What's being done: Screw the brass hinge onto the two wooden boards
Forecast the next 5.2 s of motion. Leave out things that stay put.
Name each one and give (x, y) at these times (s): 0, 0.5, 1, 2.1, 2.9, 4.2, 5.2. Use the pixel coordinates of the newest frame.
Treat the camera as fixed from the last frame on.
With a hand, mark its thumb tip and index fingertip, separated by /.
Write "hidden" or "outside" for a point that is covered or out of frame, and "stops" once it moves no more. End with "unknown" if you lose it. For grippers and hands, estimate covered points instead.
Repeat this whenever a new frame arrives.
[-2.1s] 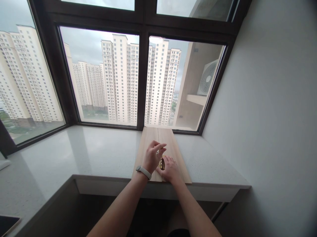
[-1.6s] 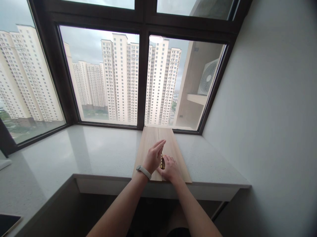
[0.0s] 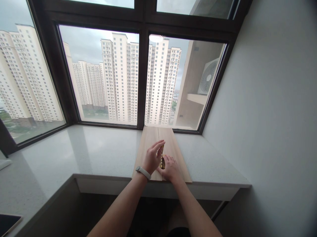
yellow and black screwdriver: (161, 150) (161, 151) (160, 149) (146, 144) (146, 147) (166, 153) (164, 154)
left hand: (163, 148)/(167, 143) (164, 148)/(166, 144) (162, 147)/(165, 143) (149, 141)/(148, 137) (151, 145)/(147, 138) (161, 172)/(159, 159) (160, 171)/(159, 161)
right hand: (158, 166)/(163, 157) (158, 166)/(163, 156) (158, 166)/(163, 156) (159, 151)/(158, 153) (154, 139)/(154, 141) (167, 148)/(167, 149) (160, 147)/(165, 148)

